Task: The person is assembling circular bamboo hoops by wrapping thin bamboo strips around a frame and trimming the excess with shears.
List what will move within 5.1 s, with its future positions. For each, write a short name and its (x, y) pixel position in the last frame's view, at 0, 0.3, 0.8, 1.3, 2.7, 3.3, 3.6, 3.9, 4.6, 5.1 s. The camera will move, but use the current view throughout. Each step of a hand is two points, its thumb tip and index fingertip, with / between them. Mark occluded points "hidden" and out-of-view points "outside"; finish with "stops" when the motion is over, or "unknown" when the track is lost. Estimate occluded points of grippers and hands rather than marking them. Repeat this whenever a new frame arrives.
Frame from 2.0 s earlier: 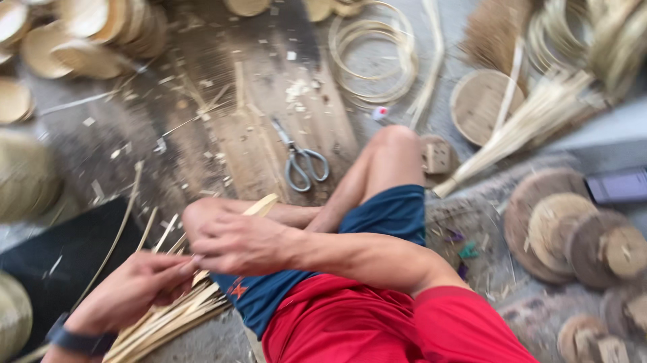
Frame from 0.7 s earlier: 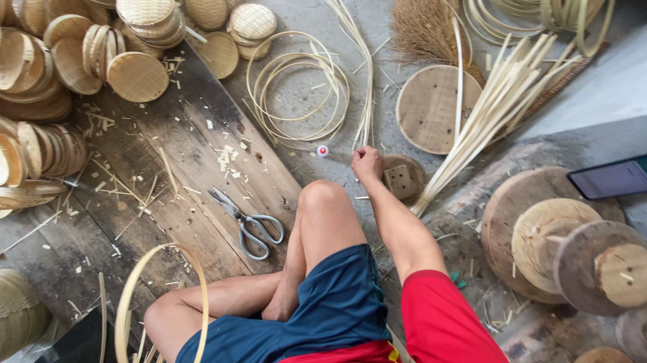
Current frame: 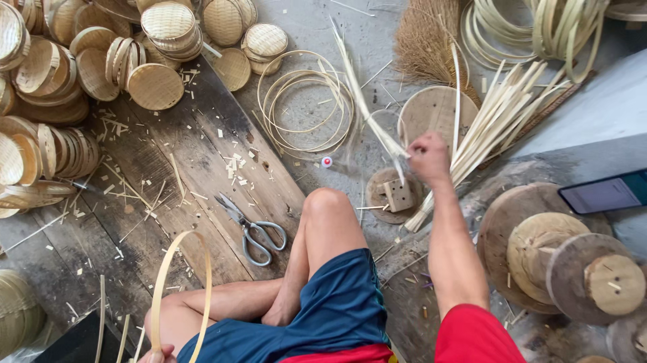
bamboo hoop: (182, 297) (184, 304) (192, 262) (167, 302) (205, 315) (191, 329) (176, 319) (207, 317) (153, 346) (229, 320)
thin bamboo binding strip: (382, 133) (460, 123) (277, 300) outside (208, 360) (167, 349) outside (173, 309) outside (177, 322)
bunch of thin bamboo strips: (366, 109) (353, 145) stops
left hand: (167, 338)/(180, 334) (160, 353)/(175, 344) (188, 330)/(203, 320) (183, 351)/(196, 341) (188, 357)/(204, 355) (197, 360)/(201, 342) (192, 353)/(197, 338) outside/(220, 361) (193, 355)/(197, 347) outside/(227, 359)
right hand: (412, 138)/(412, 142) (490, 155)/(486, 158) (265, 306)/(260, 289) (197, 350)/(198, 347) (220, 338)/(223, 344) outside outside (197, 319)/(207, 325) outside (160, 339)/(168, 338)

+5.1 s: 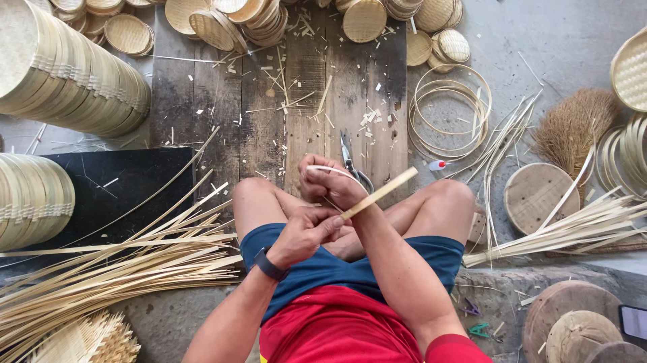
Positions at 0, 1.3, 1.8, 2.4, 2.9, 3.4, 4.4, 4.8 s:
bamboo hoop: (376, 195) (380, 193) (318, 176) (332, 183) (359, 174) (347, 264) (283, 238) (286, 245)
thin bamboo binding strip: (334, 171) (351, 176) (309, 193) (326, 200) (328, 184) (361, 205) (322, 191) (271, 171)
left hand: (339, 220)/(347, 223) (335, 223)/(341, 229) (317, 207)/(323, 199) (304, 198)/(304, 185) (315, 197)/(306, 185) (321, 204)/(323, 194) (311, 198)/(316, 198) (312, 188)/(317, 196)
right hand: (312, 175)/(311, 180) (325, 176)/(322, 178) (325, 203)/(323, 197) (336, 204)/(332, 205) (311, 183)/(300, 188) (311, 175)/(324, 176) (324, 192)/(326, 191) (323, 197)/(325, 196)

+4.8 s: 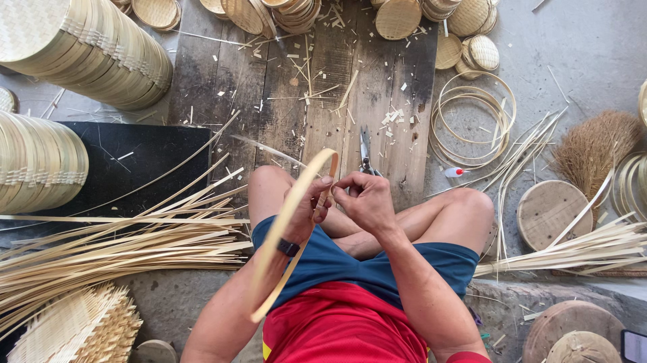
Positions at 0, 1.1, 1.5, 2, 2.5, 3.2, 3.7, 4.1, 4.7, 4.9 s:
bamboo hoop: (293, 234) (310, 158) (265, 102) (319, 176) (350, 227) (334, 214) (442, 108) (475, 99) stops
flat bamboo hoop strip: hidden hidden hidden hidden hidden hidden hidden hidden (416, 154) (403, 173)
thin bamboo binding strip: (285, 157) (312, 234) (318, 239) (316, 173) (302, 196) (373, 162) (443, 205) (392, 194) (633, 185) (609, 193)
left hand: (326, 179)/(329, 188) (285, 160)/(286, 152) (293, 169)/(293, 164) (278, 151)/(285, 147) (312, 145)/(321, 188) (289, 158)/(282, 180) (236, 168)/(223, 151) (233, 172)/(232, 171) (273, 178)/(275, 174) (214, 198)/(210, 197)
right hand: (336, 189)/(338, 189) (301, 206)/(314, 219) (322, 223)/(333, 237) (324, 166)/(329, 147) (316, 181)/(321, 171) (370, 147)/(365, 166) (459, 160)/(448, 165) (389, 183)/(384, 184) (570, 149)/(574, 152) (629, 163)/(641, 157)

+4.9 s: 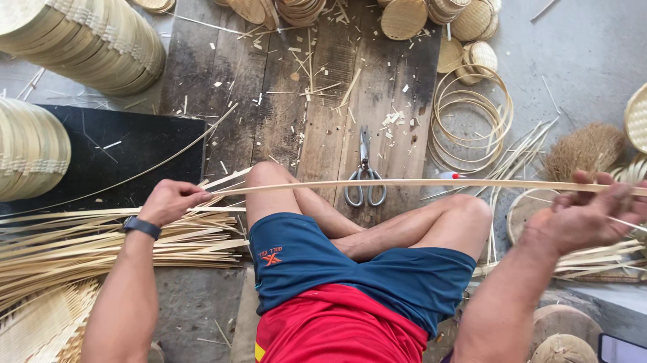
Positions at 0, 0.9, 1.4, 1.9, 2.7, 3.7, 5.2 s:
flat bamboo hoop strip: (404, 183) (248, 214) (256, 211) (304, 151) (298, 141) (331, 173) (318, 172)
thin bamboo binding strip: (602, 215) (274, 217) (287, 226) (308, 173) (300, 183) (320, 165) (339, 182)
left hand: (208, 196)/(204, 194) (238, 169)/(248, 168) (275, 183)/(279, 189) (271, 174)/(278, 183) (274, 175)/(285, 179) (317, 195)/(321, 197) (331, 187)/(336, 183)
right hand: (623, 187)/(634, 182) (311, 180)/(279, 178) (300, 185)/(285, 180) (318, 189)/(312, 168) (319, 195)/(314, 191) (315, 160)/(318, 163) (348, 188)/(343, 185)

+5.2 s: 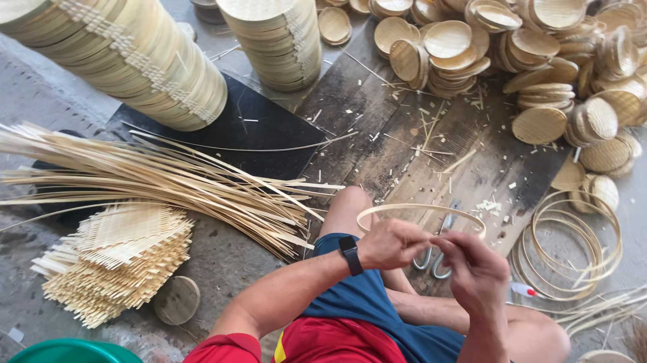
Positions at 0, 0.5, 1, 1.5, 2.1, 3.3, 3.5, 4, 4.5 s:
flat bamboo hoop strip: (422, 222) (491, 313) (419, 201) (478, 250) (429, 220) (365, 234) (356, 236) (345, 221) (359, 259)
thin bamboo binding strip: (437, 240) (450, 276) (434, 252) (429, 234) (400, 218) (403, 233) (397, 231) (403, 238) (397, 208)
left hand: (424, 241)/(428, 240) (443, 304)/(449, 304) (424, 230)/(429, 230) (431, 261)/(438, 257) (394, 220)/(394, 208) (388, 222)/(392, 225) (390, 223)/(393, 224) (392, 228)/(395, 229) (391, 228)/(395, 234)
right hand: (448, 248)/(444, 243) (460, 232)/(453, 240) (434, 255)/(432, 251) (442, 232)/(438, 229) (399, 217)/(391, 211) (416, 232)/(408, 226) (411, 234)/(403, 231) (409, 243)/(408, 232) (408, 232)/(414, 232)

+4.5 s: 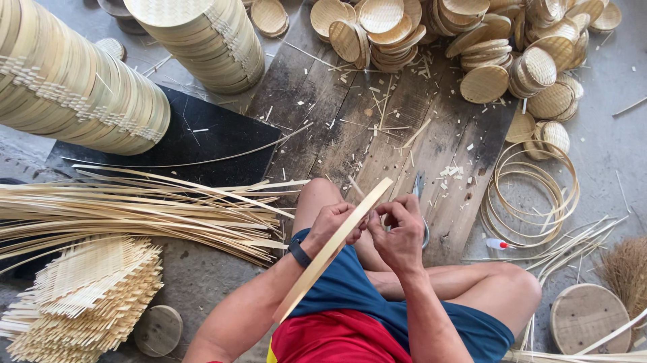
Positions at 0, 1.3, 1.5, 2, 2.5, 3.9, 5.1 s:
flat bamboo hoop strip: (334, 249) (370, 207) (375, 202) (364, 190) (347, 180) (355, 168) (412, 274)
thin bamboo binding strip: (358, 190) (360, 208) (360, 207) (421, 218) hidden hidden hidden
grey-handled metal shears: (417, 207) (417, 207) (417, 207) (417, 207) (409, 216) (408, 233) (439, 197)
left hand: (358, 210)/(363, 215) (351, 204)/(359, 193) (351, 193)/(357, 186) (341, 185)/(341, 175) (316, 181)/(321, 179) (344, 183)/(348, 177) (387, 176)/(375, 215)
right hand: (372, 212)/(378, 210) (364, 204)/(362, 220) (361, 224)/(365, 242) (419, 219)/(419, 225) (401, 239)/(417, 231) (385, 236)/(400, 242) (383, 211)/(404, 212)

